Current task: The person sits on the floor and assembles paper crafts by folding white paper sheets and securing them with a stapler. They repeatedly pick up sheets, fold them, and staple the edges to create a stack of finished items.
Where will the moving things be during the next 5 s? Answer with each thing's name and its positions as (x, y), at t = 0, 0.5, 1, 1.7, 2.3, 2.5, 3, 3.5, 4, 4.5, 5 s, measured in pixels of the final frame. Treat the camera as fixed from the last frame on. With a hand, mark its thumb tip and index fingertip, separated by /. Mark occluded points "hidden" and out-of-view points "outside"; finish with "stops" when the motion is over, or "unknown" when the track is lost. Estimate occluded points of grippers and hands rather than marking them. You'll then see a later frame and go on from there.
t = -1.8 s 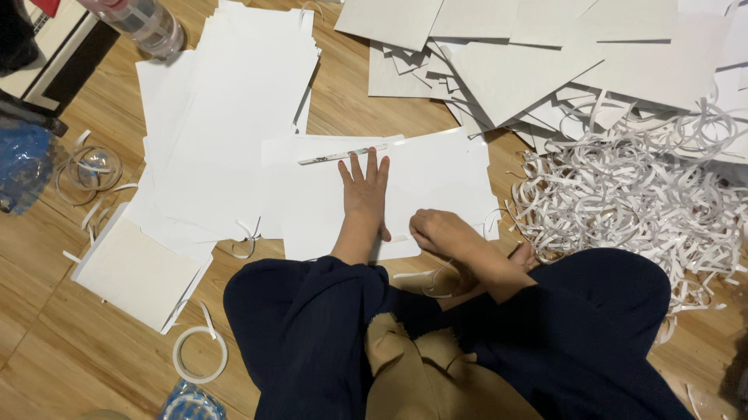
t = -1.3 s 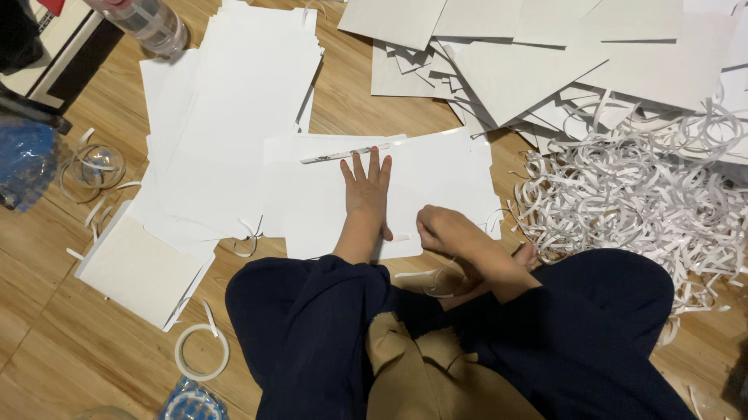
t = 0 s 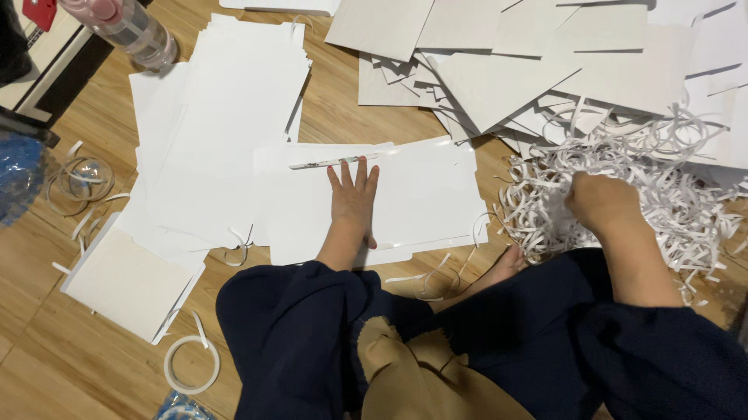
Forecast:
white folding invitation card: (379, 199) (375, 197) (365, 192) (366, 192) (366, 196) (366, 198) (374, 202) (373, 195) (353, 193) (334, 191) (335, 188)
white tape backing strip: (418, 145) (418, 145) (418, 145) (408, 147) (416, 150) (498, 156) hidden hidden hidden hidden hidden
left hand: (371, 249)/(375, 166) (365, 247)/(374, 170) (363, 248)/(372, 170) (366, 249)/(373, 170) (362, 248)/(373, 170) (368, 252)/(374, 170) (363, 251)/(373, 173) (377, 244)/(374, 168) (353, 204)/(357, 180) (323, 254)/(308, 172) (318, 239)/(313, 159)
right hand: (575, 198)/(578, 198) (398, 170)/(399, 168) (385, 160)/(386, 160) (383, 158)/(386, 158) (420, 149)/(426, 148) (551, 170)/(546, 167) (469, 194)/(465, 198) (413, 179)/(392, 184) (356, 187)/(372, 153) (323, 226)/(332, 168) (324, 232)/(319, 187)

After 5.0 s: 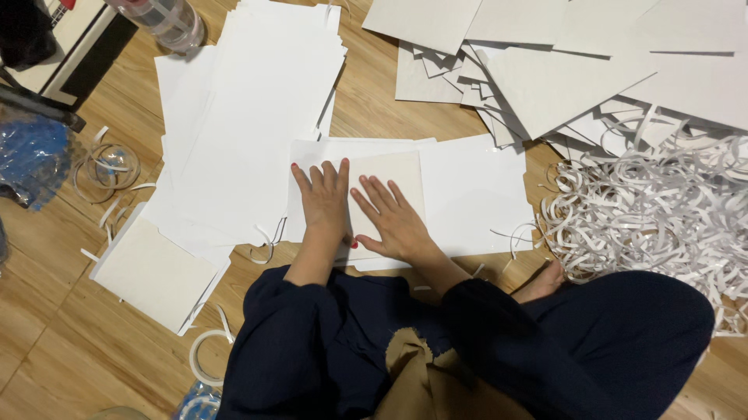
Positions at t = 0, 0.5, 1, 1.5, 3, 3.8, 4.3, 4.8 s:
white folding invitation card: (374, 202) (378, 216) (379, 206) (636, 22) stops
white folding invitation card: (465, 196) (465, 196) (465, 196) (411, 205) (393, 207) (399, 196) stops
left hand: (347, 245)/(345, 161) (330, 255)/(341, 180) (362, 267)/(330, 189) (441, 253)/(416, 208) (389, 204)/(377, 203) (389, 195)/(374, 197) stops
right hand: (355, 240)/(351, 192) (418, 300)/(416, 248) (416, 223)/(429, 229) (443, 244)/(462, 207) (421, 213)/(424, 190) (409, 197)/(431, 158) (409, 197)/(427, 159) (426, 242)/(426, 188)

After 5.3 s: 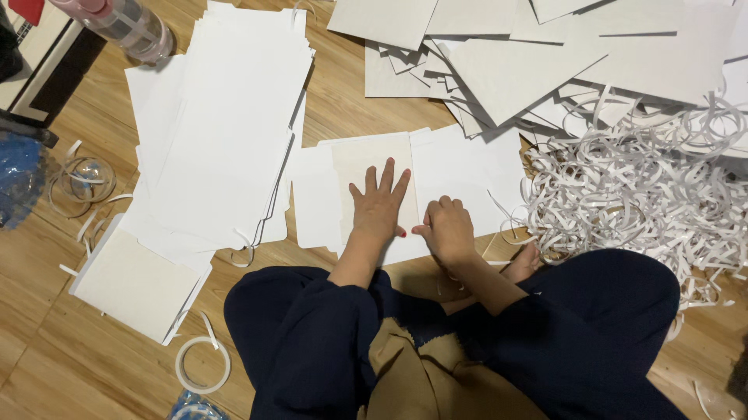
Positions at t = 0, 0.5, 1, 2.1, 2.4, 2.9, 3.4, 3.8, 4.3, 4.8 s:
white folding invitation card: (376, 187) (376, 191) (377, 194) (382, 194) (383, 189) (385, 192) (407, 174) (388, 184) (393, 178) (389, 177)
left hand: (399, 235)/(407, 174) (399, 242)/(402, 171) (396, 251)/(386, 191) (388, 244)/(388, 240) (382, 236)/(373, 230) (394, 254)/(390, 220) (326, 181)/(323, 174) (407, 240)/(403, 208) (397, 230)/(391, 226) (403, 224)/(390, 224)
right hand: (413, 231)/(430, 226) (412, 148)/(425, 147) (411, 233)/(424, 229) (409, 247)/(412, 240) (409, 232)/(415, 226) (440, 232)/(443, 227) (464, 156)/(462, 148) (413, 210)/(419, 216) (418, 227)/(416, 228) (437, 214)/(438, 214)

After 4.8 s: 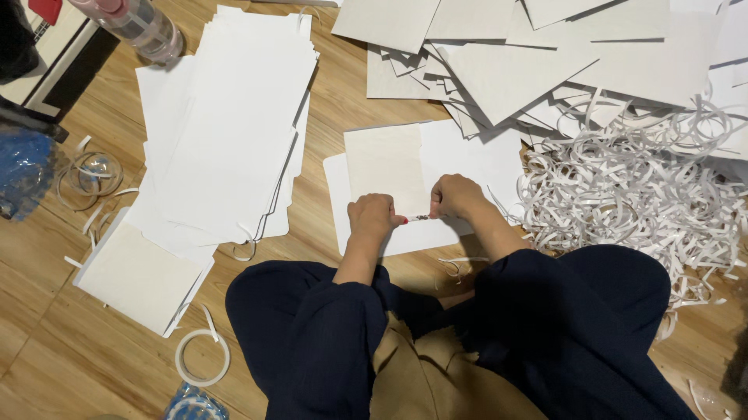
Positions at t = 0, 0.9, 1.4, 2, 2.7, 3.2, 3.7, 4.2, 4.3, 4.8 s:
white folding invitation card: (389, 173) (389, 173) (390, 175) (421, 159) (396, 202) (396, 203) (392, 196) stops
left hand: (402, 218)/(390, 218) (397, 222)/(374, 210) (376, 219)/(349, 214) (400, 131)/(386, 69) (353, 188)/(376, 214) (411, 263)/(411, 174) (395, 243)/(389, 159) (391, 243)/(386, 159) (390, 245)/(386, 159) (383, 244)/(386, 159)
right hand: (435, 209)/(437, 209) (443, 211)/(440, 207) (450, 218)/(447, 213) (463, 145)/(461, 136) (424, 196)/(431, 195) (453, 191)/(465, 179) (453, 180)/(467, 151) (413, 237)/(420, 239) stops

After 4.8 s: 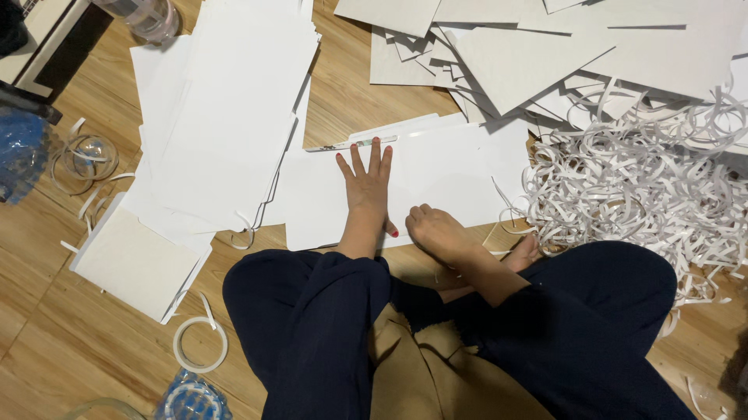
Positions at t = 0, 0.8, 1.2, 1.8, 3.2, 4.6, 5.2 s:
white tape backing strip: hidden (433, 231) (582, 174) hidden hidden hidden hidden
white tape backing strip: (432, 129) (432, 129) (432, 129) (432, 129) (435, 129) (425, 137) (574, 181)
left hand: (383, 236)/(388, 150) (393, 240)/(388, 151) (390, 239)/(388, 149) (388, 236)/(388, 149) (384, 234)/(388, 149) (376, 227)/(389, 151) (372, 225)/(387, 149)
right hand: (415, 231)/(419, 229) (435, 232)/(437, 226) (594, 176)/(597, 145) (406, 143)/(408, 145) (404, 142)/(405, 143) (425, 151)/(426, 133) (612, 177)/(614, 181)

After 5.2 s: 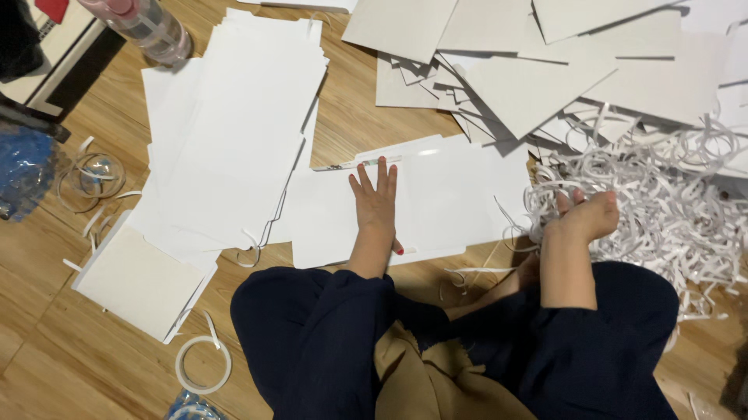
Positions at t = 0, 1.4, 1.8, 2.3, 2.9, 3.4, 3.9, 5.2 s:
white folding invitation card: (397, 205) (373, 208) (361, 208) (363, 205) (368, 206) (367, 213) (374, 211) (602, 43)
left hand: (379, 242)/(394, 167) (347, 238)/(352, 188) (333, 263)/(319, 175) (323, 250)/(331, 171) (319, 236)/(330, 164) (388, 271)/(385, 207) (382, 267)/(382, 232) (412, 267)/(403, 223)
right hand: (611, 195)/(613, 198) (369, 203)/(390, 163) (352, 225)/(365, 166) (339, 269)/(325, 230) (385, 200)/(393, 156) (409, 307)/(395, 265) (400, 244)/(416, 240) (413, 253)/(423, 212)

